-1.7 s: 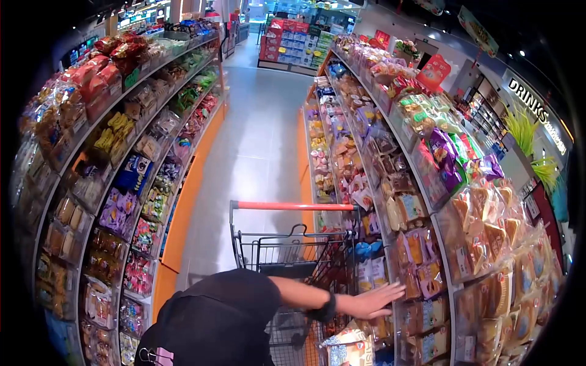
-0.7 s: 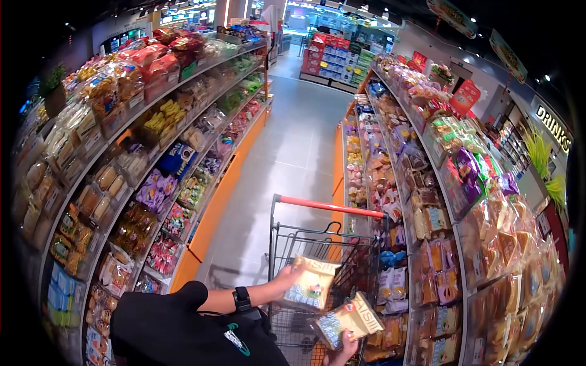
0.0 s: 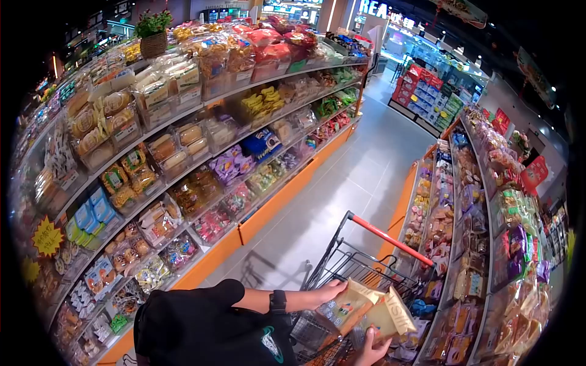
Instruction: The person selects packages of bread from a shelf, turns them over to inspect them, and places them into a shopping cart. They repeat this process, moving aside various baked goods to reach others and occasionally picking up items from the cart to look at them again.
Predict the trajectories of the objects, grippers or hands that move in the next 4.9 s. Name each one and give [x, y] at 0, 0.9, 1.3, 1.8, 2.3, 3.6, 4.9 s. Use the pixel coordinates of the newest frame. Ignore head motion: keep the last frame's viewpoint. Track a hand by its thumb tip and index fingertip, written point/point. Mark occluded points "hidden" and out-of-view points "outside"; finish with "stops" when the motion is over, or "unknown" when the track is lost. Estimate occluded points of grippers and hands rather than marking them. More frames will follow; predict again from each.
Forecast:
cream-topped bread package: [346, 307] [330, 298] [321, 289] [314, 287] [315, 289] hidden hidden
cream-topped bread package: [385, 320] [367, 304] [356, 291] [348, 289] [350, 290] [347, 324] [342, 324]
left hand: [346, 281]/[348, 287] [354, 289]/[366, 306] [340, 281]/[353, 294] [333, 279]/[347, 292] [334, 281]/[346, 294] [339, 316]/[333, 323] [318, 324]/[328, 314]
right hand: [367, 332]/[385, 327] [346, 326]/[390, 313] [336, 319]/[374, 303] [332, 317]/[365, 301] [336, 317]/[366, 300] [355, 327]/[353, 327] [338, 336]/[334, 337]

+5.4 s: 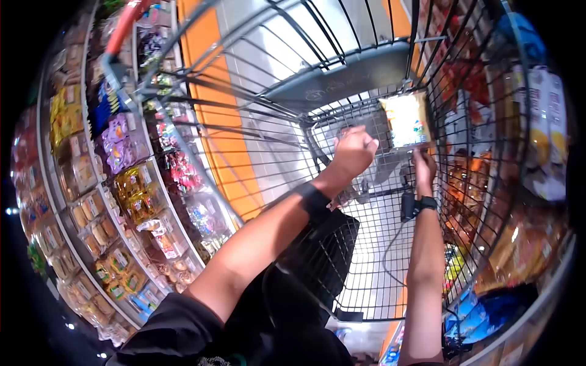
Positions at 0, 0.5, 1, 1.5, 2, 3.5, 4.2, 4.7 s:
left hand: [376, 143]/[369, 144] [256, 269]/[265, 254] [233, 268]/[235, 243] [272, 247]/[279, 213] [274, 289]/[270, 264] outside/[306, 354] unknown
right hand: [418, 150]/[416, 155] [378, 244]/[374, 235] [354, 305]/[348, 296] [351, 352]/[354, 348] unknown

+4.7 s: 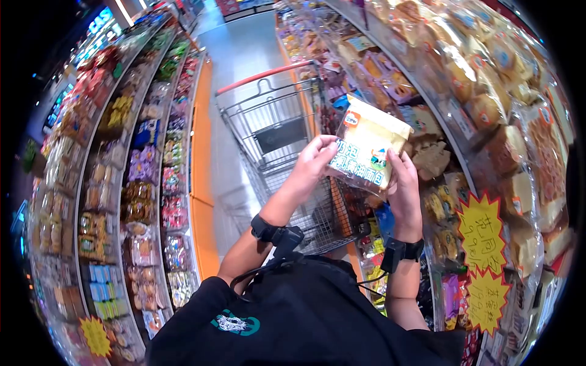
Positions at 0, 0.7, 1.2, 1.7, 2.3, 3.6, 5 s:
cream-topped bread package: [369, 146] [248, 141] [265, 154] [256, 140] [268, 135] [308, 151] [308, 147]
left hand: [336, 145]/[341, 142] [226, 169]/[255, 142] [242, 178]/[260, 154] [214, 151]/[238, 139] [214, 153]/[209, 141] [297, 162]/[292, 156] [310, 166]/[308, 167]
right hand: [393, 149]/[384, 141] [271, 177]/[263, 164] [275, 145]/[281, 122] [286, 107]/[307, 86] [277, 123]/[281, 114] [315, 155]/[317, 155] [318, 160]/[321, 154]

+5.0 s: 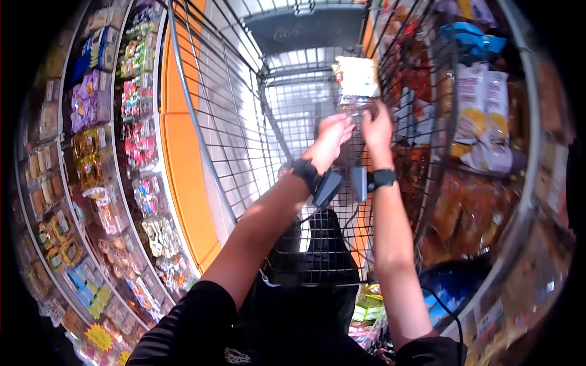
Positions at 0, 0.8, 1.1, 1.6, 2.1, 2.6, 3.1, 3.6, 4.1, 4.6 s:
left hand: [350, 120]/[346, 115] [527, 328]/[547, 288] unknown
right hand: [369, 112]/[378, 101] [501, 342]/[512, 322] unknown

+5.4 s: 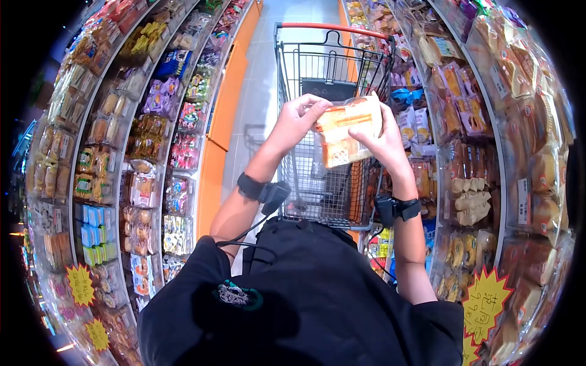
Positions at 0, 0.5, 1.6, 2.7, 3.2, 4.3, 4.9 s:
left hand: [327, 104]/[331, 108] [348, 128]/[344, 123] [339, 117]/[338, 115] [338, 124]/[335, 123] [381, 129]/[382, 121] [465, 161]/[474, 159] [462, 154]/[461, 135]
right hand: [351, 130]/[369, 101] [341, 136]/[358, 125] [353, 137]/[351, 135] [351, 135]/[348, 138] [394, 137]/[397, 138] [471, 188]/[474, 187] [492, 198]/[493, 197]

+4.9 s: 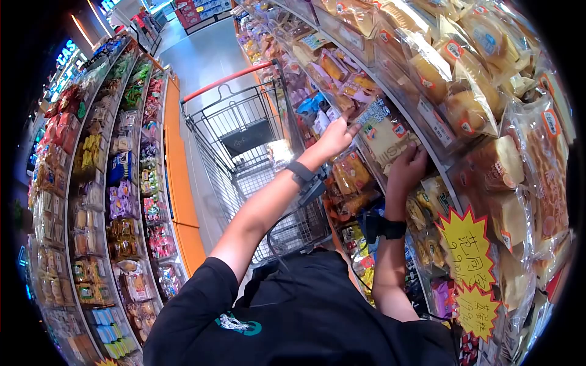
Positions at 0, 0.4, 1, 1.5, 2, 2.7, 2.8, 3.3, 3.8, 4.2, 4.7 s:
cream-topped bread package: [383, 135] [368, 137] [294, 127] [273, 137] [273, 138] [272, 142] [274, 144] [275, 145] [268, 150] [255, 164] [262, 187]
purple pastry packet: [362, 90] [362, 90] [362, 90] [363, 85] [360, 84] [350, 79] [350, 77] [356, 80] [365, 87] stops
left hand: [359, 126]/[352, 110] [339, 118]/[342, 119] [276, 125]/[286, 122] [256, 132]/[266, 130] [256, 134]/[267, 132] [258, 138]/[268, 137] [260, 139]/[269, 138] [261, 141]/[269, 139] [254, 147]/[263, 144] [233, 155]/[251, 154] [247, 188]/[252, 189]
right hand: [413, 144]/[417, 142] [403, 153]/[399, 157] [363, 112]/[368, 120] [371, 91]/[371, 93] [357, 92]/[364, 109] [339, 86]/[350, 86] [335, 82]/[341, 74] [350, 87]/[347, 83] [328, 88]/[330, 86] [263, 166]/[269, 164] [271, 172]/[282, 172]

